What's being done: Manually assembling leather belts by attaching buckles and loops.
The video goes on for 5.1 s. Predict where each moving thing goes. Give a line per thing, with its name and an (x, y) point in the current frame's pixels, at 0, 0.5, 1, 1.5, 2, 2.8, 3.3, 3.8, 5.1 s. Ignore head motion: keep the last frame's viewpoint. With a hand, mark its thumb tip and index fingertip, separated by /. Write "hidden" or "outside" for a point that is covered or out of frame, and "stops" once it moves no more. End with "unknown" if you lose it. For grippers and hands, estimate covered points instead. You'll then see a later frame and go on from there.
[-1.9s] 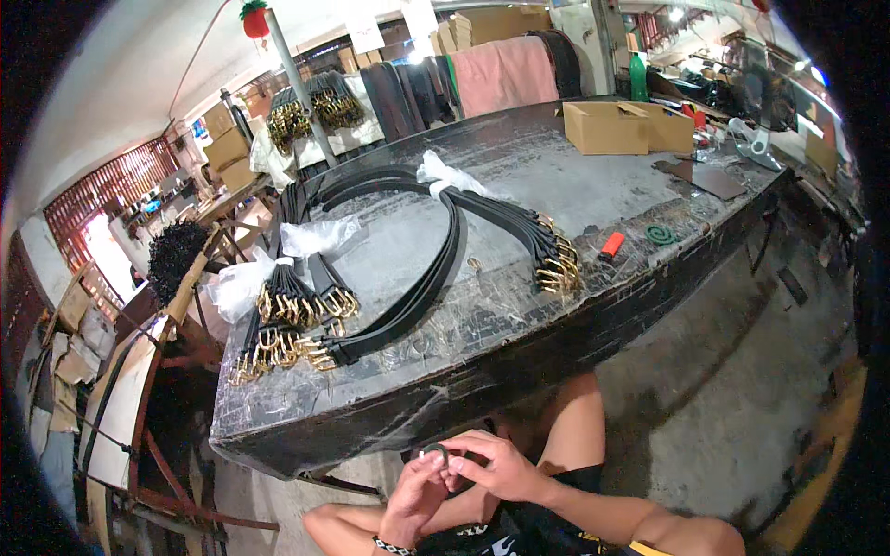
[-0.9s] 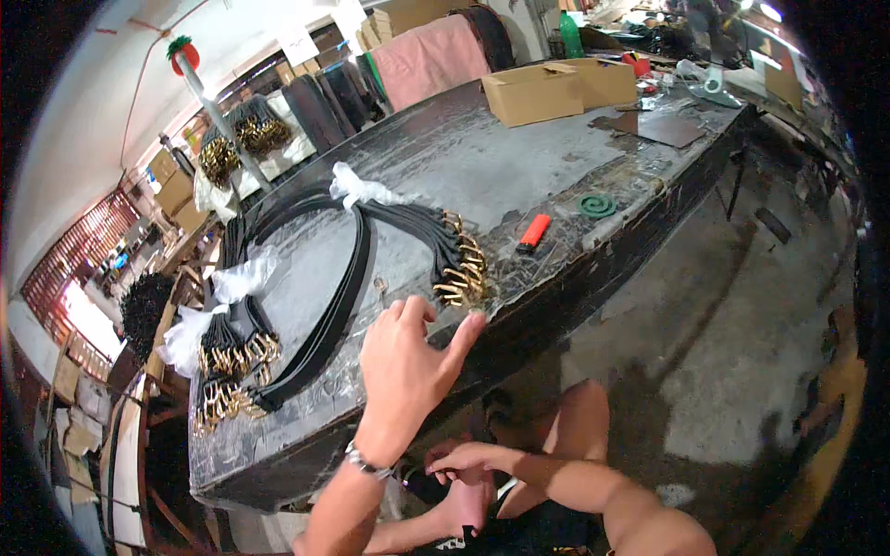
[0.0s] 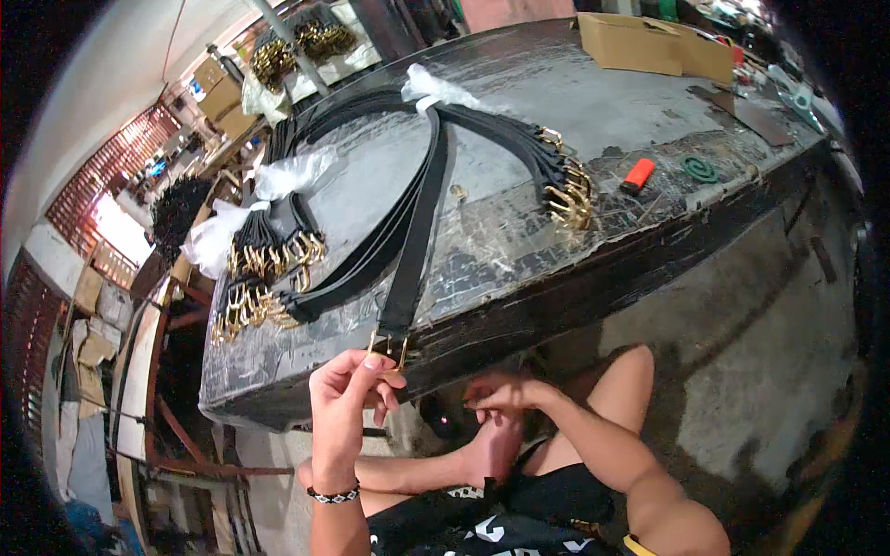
curved green mosquito coil piece with glowing tip: (466, 403) (471, 370) (479, 302) (489, 308) (404, 299) (403, 281) (403, 308) (409, 307) (433, 300)
black leather belt with gold buckle: (424, 215) (419, 222) (426, 232) (384, 246) (421, 242) (406, 244) (414, 245) (413, 247) (393, 266)
left hand: (370, 353)/(386, 367) (377, 369)/(397, 376) (385, 375)/(406, 380) (335, 367)/(329, 345) (425, 408)/(420, 389) (390, 354)/(387, 382) (419, 367)/(402, 382) (412, 352)/(394, 357) (387, 359)/(389, 359)
right hand: (468, 409)/(466, 409) (496, 403)/(498, 402) (516, 296)/(522, 291) (520, 301)/(525, 295) (440, 298)/(428, 289) (438, 291)/(438, 290) (432, 314)/(433, 310) (439, 314)/(443, 313) (465, 313)/(466, 314)

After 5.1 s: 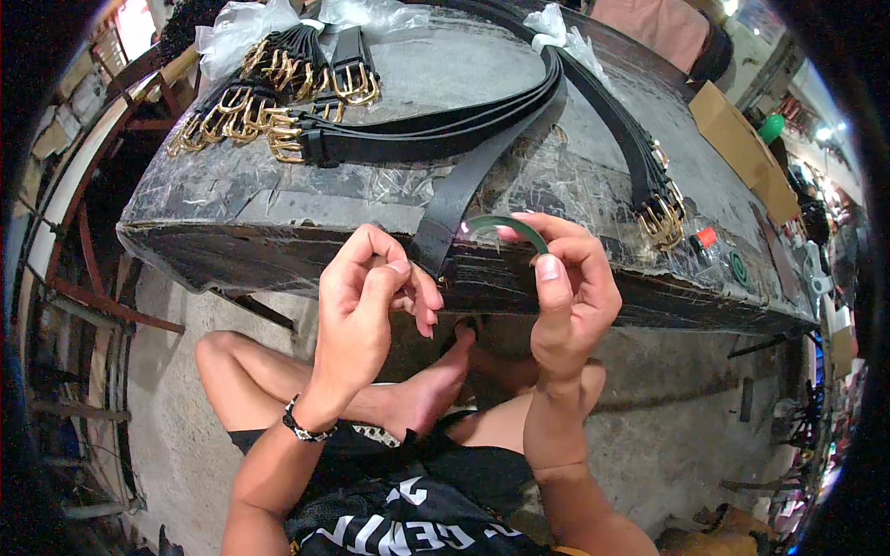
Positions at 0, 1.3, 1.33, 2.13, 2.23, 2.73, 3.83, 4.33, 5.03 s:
curved green mosquito coil piece with glowing tip: (508, 222) (500, 226) (498, 227) (502, 240) (506, 241) (497, 246) (506, 238) (500, 245) (497, 245)
left hand: (407, 259)/(407, 260) (430, 257)/(425, 251) (425, 256)/(419, 257) (445, 263)/(436, 267) (451, 265)/(441, 267) (443, 266)/(439, 268) (455, 267)/(445, 269) (448, 267)/(442, 270) (446, 265)/(441, 271)
right hand: (540, 257)/(535, 258) (537, 256)/(533, 257) (539, 257)/(534, 258) (536, 266)/(535, 267) (538, 267)/(536, 268) (527, 273)/(533, 271) (534, 267)/(535, 267) (528, 270)/(532, 269) (522, 271)/(530, 271)

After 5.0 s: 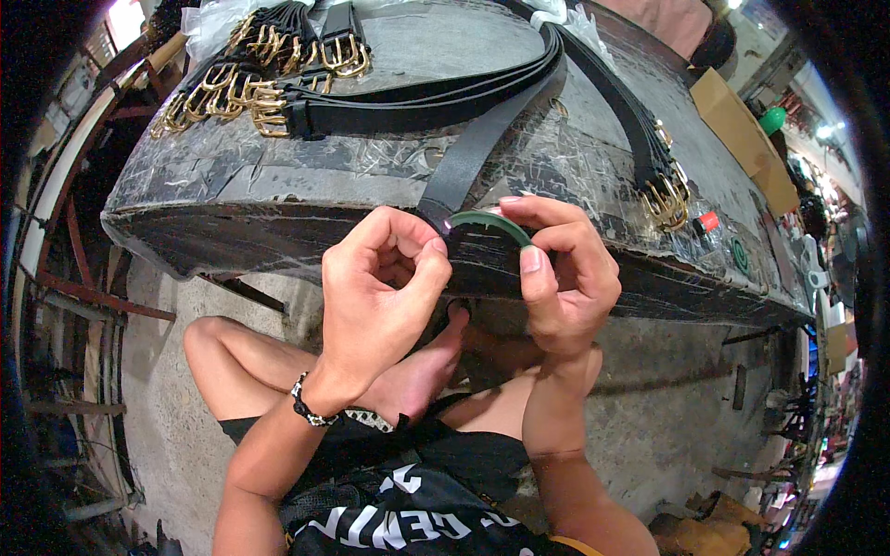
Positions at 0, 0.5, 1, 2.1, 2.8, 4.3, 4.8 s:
curved green mosquito coil piece with glowing tip: (492, 220) (487, 219) (519, 192) (502, 214) (472, 203) (463, 204) (475, 237)
left hand: (438, 242)/(433, 248) (435, 240)/(431, 246) (444, 217)/(418, 230) (428, 251)/(420, 254) (423, 248)/(417, 255) (404, 238)/(408, 251) (390, 258)/(395, 264)
right hand: (520, 248)/(527, 248) (516, 246)/(525, 245) (555, 233)/(546, 229) (546, 241)/(545, 237) (509, 231)/(513, 232) (500, 232)/(505, 232) (518, 256)/(523, 259)

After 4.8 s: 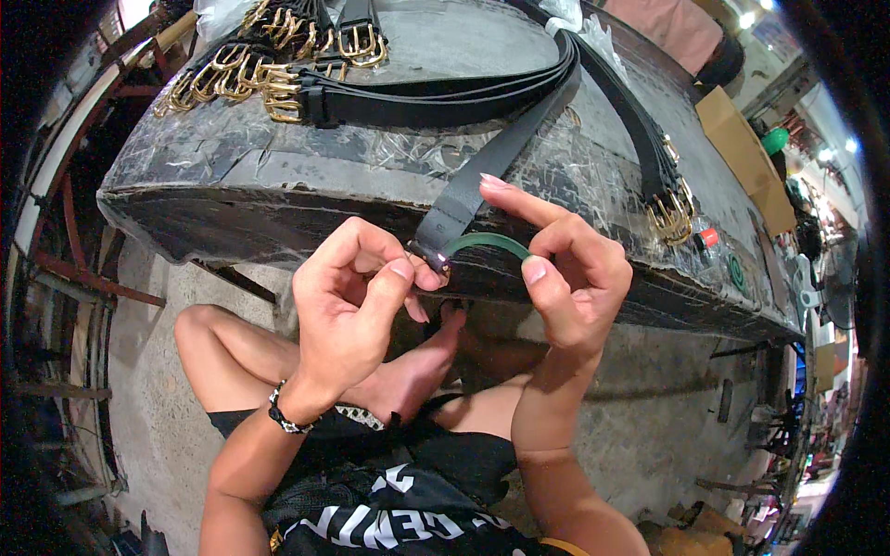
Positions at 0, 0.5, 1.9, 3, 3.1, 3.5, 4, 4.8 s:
curved green mosquito coil piece with glowing tip: (489, 239) (489, 236) (455, 228) (540, 246) (536, 237) (502, 185) (507, 163) (496, 221)
black leather belt with gold buckle: (510, 142) (509, 143) (508, 141) (529, 148) (526, 151) (539, 139) (544, 133) (528, 148)
left hand: (401, 255)/(406, 261) (399, 254)/(403, 259) (391, 244)/(399, 255) (370, 234)/(401, 248) (372, 237)/(401, 249) (370, 236)/(399, 240) (431, 244)/(428, 214) (413, 222)/(420, 209)
right hand: (532, 261)/(535, 264) (530, 260)/(531, 262) (495, 260)/(500, 257) (581, 266)/(587, 261) (580, 263)/(586, 256) (550, 223)/(542, 214) (542, 203)/(539, 198) (529, 248)/(540, 247)

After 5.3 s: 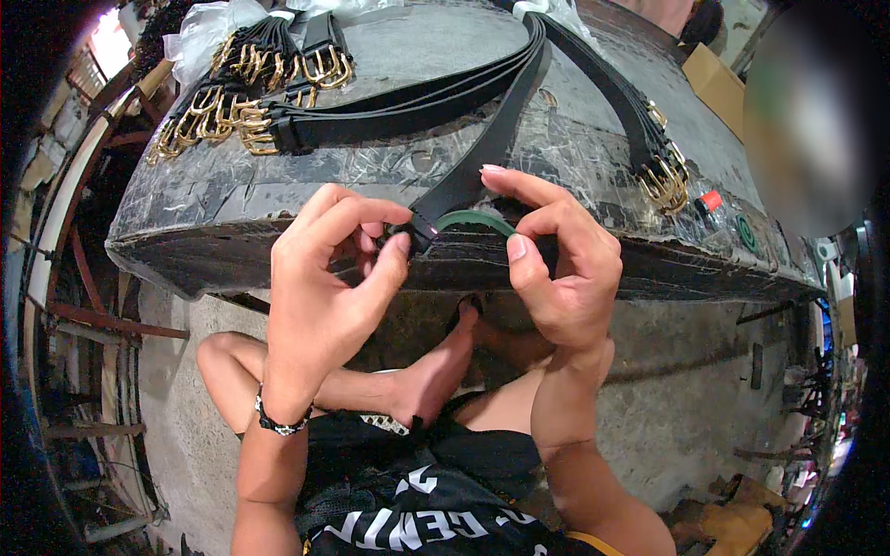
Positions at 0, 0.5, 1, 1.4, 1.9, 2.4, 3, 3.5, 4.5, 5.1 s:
curved green mosquito coil piece with glowing tip: (476, 217) (495, 185) (535, 208) (538, 223) (522, 212) (484, 169) (464, 193) (465, 191) (460, 192) (446, 205)
black leather belt with gold buckle: (496, 139) (508, 117) (533, 129) (540, 132) (535, 136) (540, 123) stops
left hand: (396, 239)/(399, 219) (405, 246)/(392, 182) (403, 240)/(401, 186) (415, 246)/(411, 200) (408, 235)/(404, 220) (440, 240)/(406, 198) (391, 219)/(385, 223) (399, 229)/(386, 231) (389, 228)/(379, 227) (382, 220)/(376, 223)
right hand: (511, 239)/(520, 236) (540, 219)/(536, 204) (580, 237)/(576, 231) (580, 245)/(589, 232) (564, 238)/(559, 224) (523, 199)/(520, 192) (510, 219)/(507, 215) (504, 223)/(504, 213) (494, 224)/(498, 214) (478, 237)/(492, 227)

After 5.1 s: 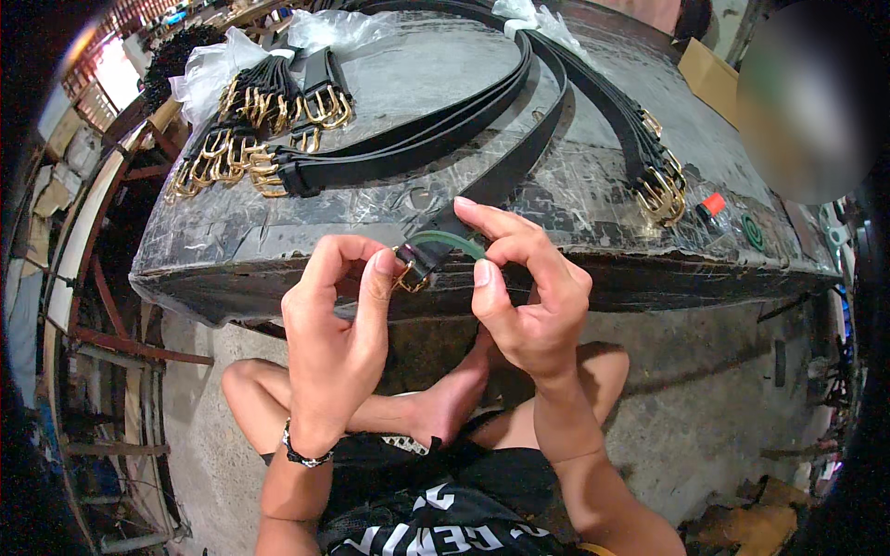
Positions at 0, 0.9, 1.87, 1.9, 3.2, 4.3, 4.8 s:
curved green mosquito coil piece with glowing tip: (444, 238) (467, 237) (461, 255) (462, 254) (780, 278) (709, 231) (549, 270)
black leather belt with gold buckle: (523, 156) (521, 158) (516, 164) (516, 164) (520, 113) hidden hidden
black leather belt with gold buckle: hidden hidden hidden hidden hidden (617, 113) (500, 129)
left hand: (384, 256)/(380, 258) (402, 281)/(395, 275) (397, 275)/(394, 268) (396, 274)/(394, 267) (620, 225)/(588, 179) (575, 150)/(554, 162) (382, 265)/(391, 278)
right hand: (476, 266)/(487, 256) (503, 260)/(505, 252) (495, 277)/(506, 271) (496, 276)/(506, 270) (768, 310)/(759, 292) (722, 272)/(714, 259) (585, 279)/(588, 261)

